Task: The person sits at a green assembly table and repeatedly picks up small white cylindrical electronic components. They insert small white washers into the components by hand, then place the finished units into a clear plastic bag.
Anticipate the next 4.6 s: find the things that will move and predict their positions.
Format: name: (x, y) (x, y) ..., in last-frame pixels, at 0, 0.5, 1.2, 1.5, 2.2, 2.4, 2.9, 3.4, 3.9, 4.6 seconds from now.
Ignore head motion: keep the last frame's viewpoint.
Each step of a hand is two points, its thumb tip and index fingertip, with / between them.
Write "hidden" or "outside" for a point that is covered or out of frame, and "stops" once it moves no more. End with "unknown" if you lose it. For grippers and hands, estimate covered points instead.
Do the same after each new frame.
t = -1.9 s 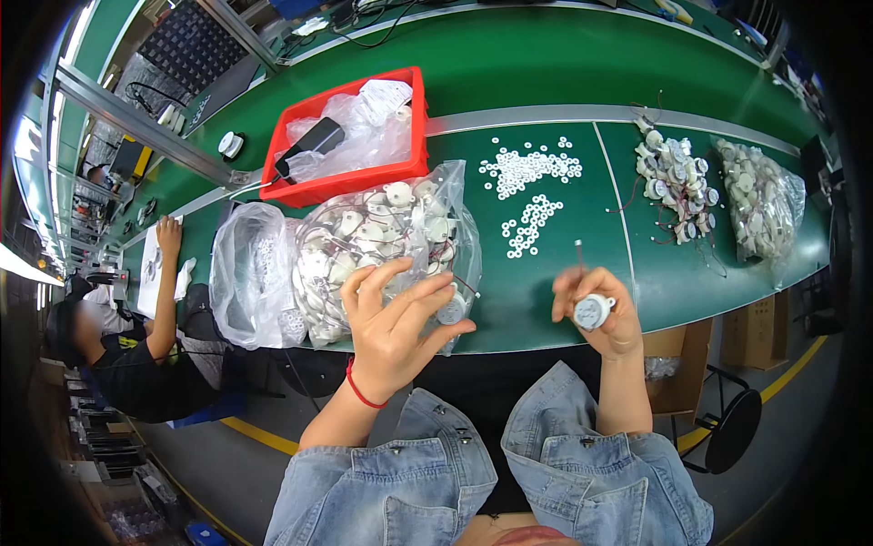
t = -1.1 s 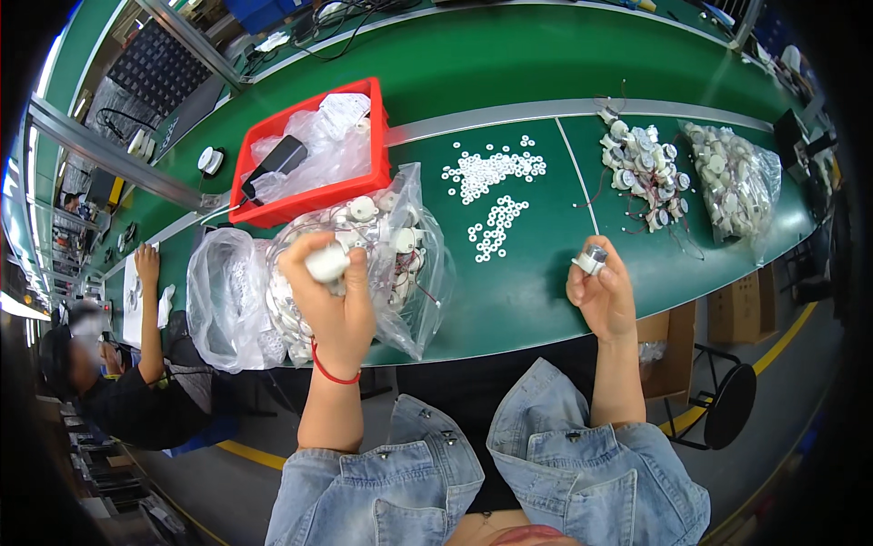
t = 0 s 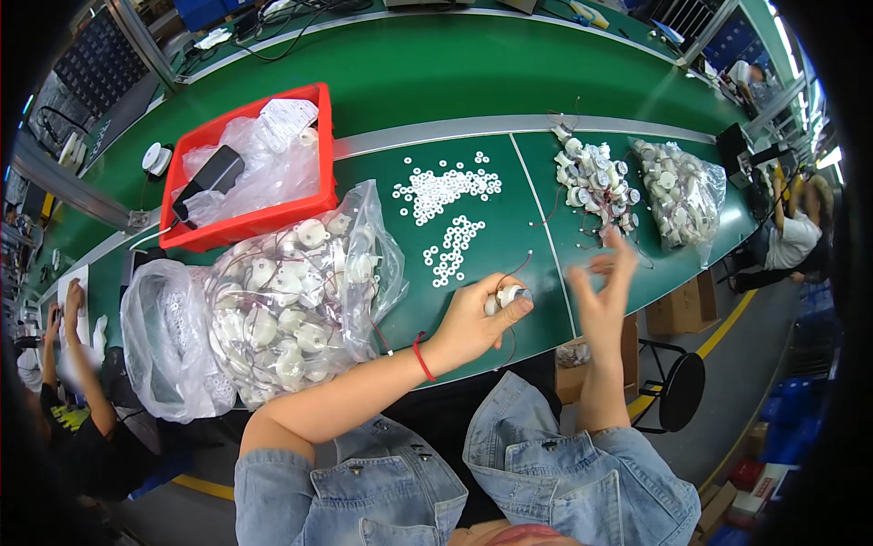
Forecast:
white cylindrical motor with wires: (513, 296) (513, 294) (537, 286) (526, 275) (508, 262) (508, 226) (505, 213) (499, 211) (499, 213) (492, 214)
left hand: (528, 297)/(525, 296) (498, 269)/(520, 309) (518, 287)/(518, 301) (511, 280)/(521, 310) (522, 285)/(525, 293) stops
right hand: (559, 279)/(589, 233) (512, 314)/(506, 282) (541, 300)/(544, 274) (534, 291)/(535, 263) (513, 269)/(514, 254) (513, 225)/(513, 219) (504, 205)/(513, 206) (500, 209)/(506, 201) (498, 211)/(506, 204) (487, 216)/(500, 204)

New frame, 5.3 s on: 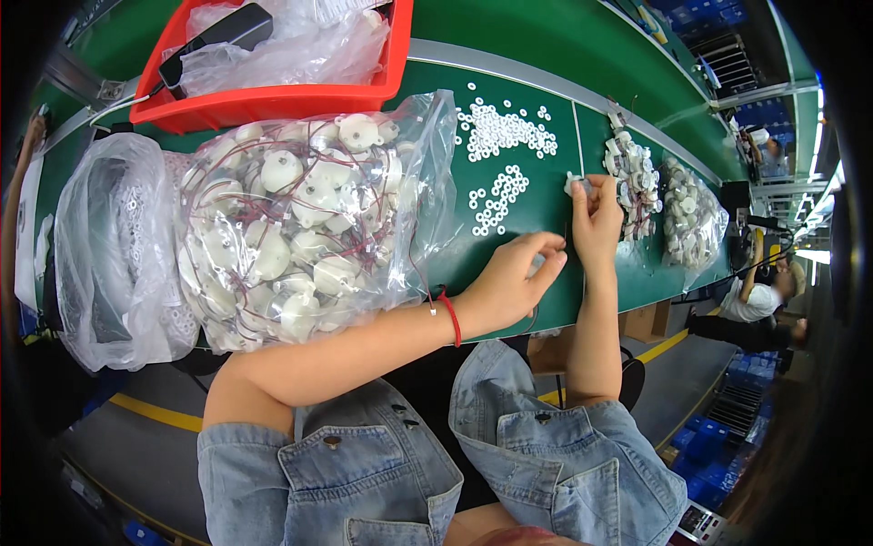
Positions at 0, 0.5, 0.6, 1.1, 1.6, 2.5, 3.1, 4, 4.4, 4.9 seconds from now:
white cylindrical motor with wires: (577, 187) (605, 185) stops
white cylindrical motor with wires: hidden (541, 273) (541, 267) (536, 281) (565, 219) (556, 190) (554, 185) (550, 181) stops
left hand: (562, 255)/(561, 250) (533, 221)/(563, 236) (533, 222)/(563, 229) (531, 219)/(561, 241) (562, 266)/(560, 241) (548, 256)/(547, 235) (549, 255)/(547, 234) (555, 255)/(552, 229) stops
right hand: (577, 183)/(585, 185) (553, 254)/(567, 215) (534, 278)/(554, 231) (514, 289)/(543, 250) (568, 218)/(571, 197) (552, 182)/(560, 175) (559, 179)/(554, 178) (553, 172)/(555, 178) (556, 166)/(556, 166) (550, 169)/(550, 170)

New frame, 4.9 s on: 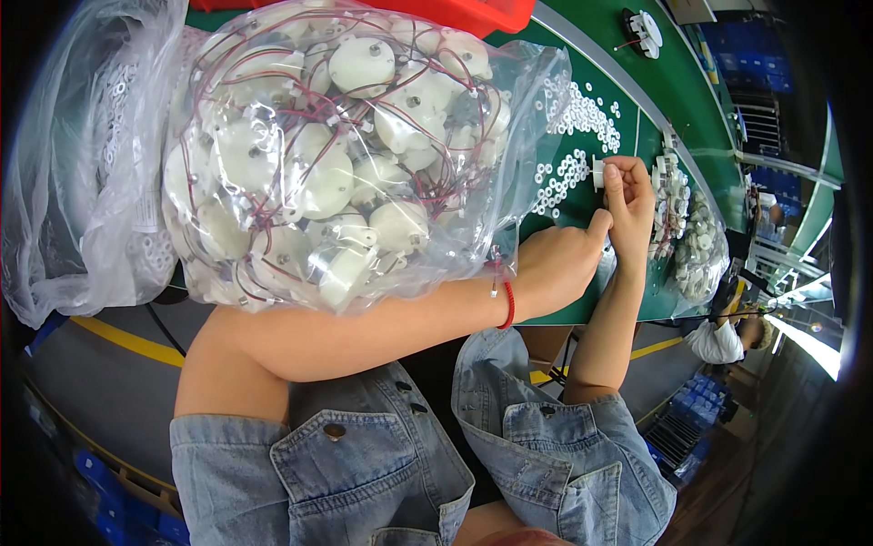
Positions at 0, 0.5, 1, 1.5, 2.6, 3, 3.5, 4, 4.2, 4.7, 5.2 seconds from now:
white cylindrical motor with wires: (602, 173) (599, 173) (596, 170) (594, 170) (603, 170) (600, 174) (601, 210) (604, 202) (601, 187) (599, 174) (596, 170)
right hand: (607, 166)/(604, 166) (603, 164)/(602, 164) (589, 168)/(607, 169) (587, 165)/(604, 166) (610, 160)/(609, 162) (607, 163)/(606, 167) (590, 218)/(604, 197) (600, 211)/(604, 196) (605, 186)/(603, 176) (603, 163)/(606, 171) (599, 154)/(606, 169)

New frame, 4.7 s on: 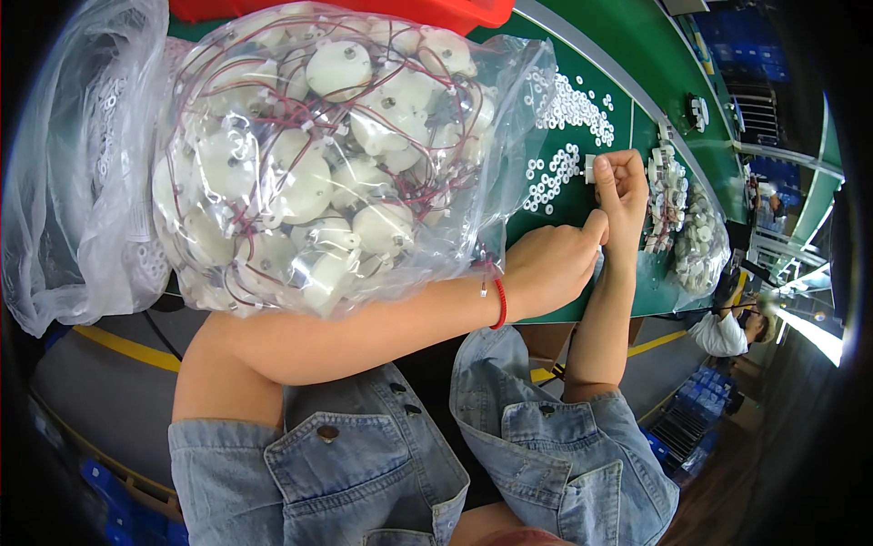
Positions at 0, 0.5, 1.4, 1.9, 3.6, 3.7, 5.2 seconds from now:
white cylindrical motor with wires: (593, 168) (590, 164) (590, 166) (599, 177) (607, 200) stops
left hand: (590, 252)/(590, 238) (592, 254)/(591, 237) (593, 256)/(594, 239) (594, 259)/(598, 239) (587, 268)/(587, 256) stops
right hand: (597, 157)/(600, 165) (592, 148)/(601, 163) (587, 159)/(597, 157) (594, 180)/(602, 166) (608, 211)/(614, 189) stops

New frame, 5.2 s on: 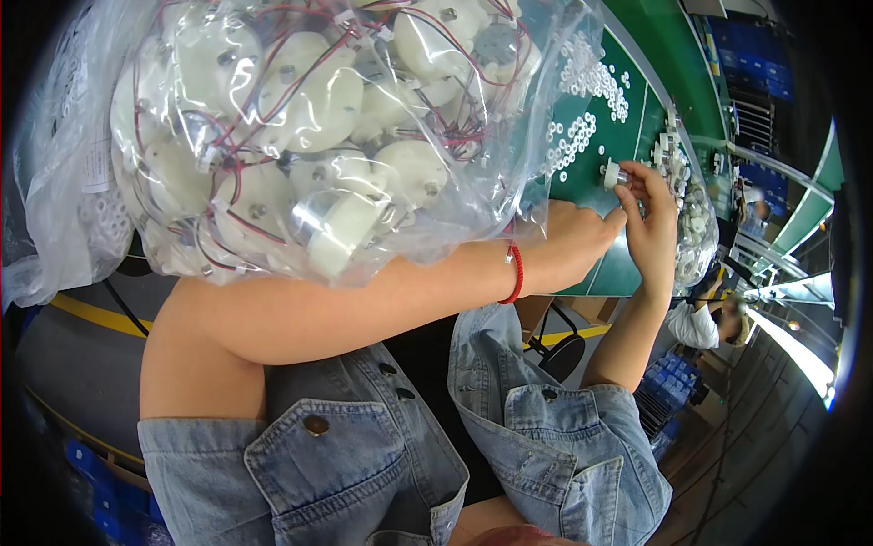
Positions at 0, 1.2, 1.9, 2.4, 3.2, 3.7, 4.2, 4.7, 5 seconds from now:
white cylindrical motor with wires: (614, 175) (612, 171) (608, 215) (603, 210) (619, 181) (615, 180) (604, 184) (613, 173) (613, 170)
left hand: (590, 242)/(596, 225) (596, 242)/(596, 233) (598, 232)/(586, 205) (585, 235)/(590, 204) (573, 262)/(576, 256) stops
right hand: (619, 189)/(624, 165) (614, 182)/(622, 166) (618, 228)/(619, 203) (602, 218)/(616, 194) (618, 184)/(628, 171) (607, 185)/(620, 169) (593, 188)/(613, 173) (613, 178)/(617, 160) (614, 172)/(618, 158)

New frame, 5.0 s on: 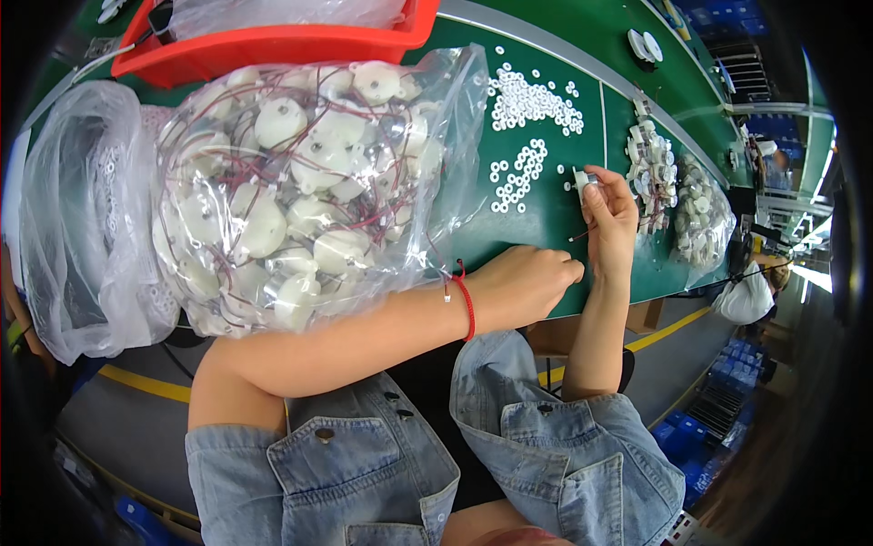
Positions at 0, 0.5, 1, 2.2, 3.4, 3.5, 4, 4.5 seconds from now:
white cylindrical motor with wires: (585, 183) (583, 180) (582, 181) (579, 273) (568, 264) stops
small white washer: (567, 186) (567, 186) (567, 186) (567, 186) (591, 278) (589, 277) (581, 281) (575, 277)
left hand: (558, 284)/(564, 279) (559, 286)/(564, 281) (559, 287)/(562, 280) (582, 300)/(591, 257) (571, 291)/(590, 242) (572, 290)/(589, 242) (570, 294)/(587, 233) (578, 285)/(577, 204)
right hand: (585, 185)/(589, 169) (583, 187)/(590, 166) (580, 191)/(588, 166) (567, 200)/(575, 191) (595, 275)/(581, 273) (594, 275)/(581, 273) (583, 278)/(580, 277) (574, 279)/(572, 271)

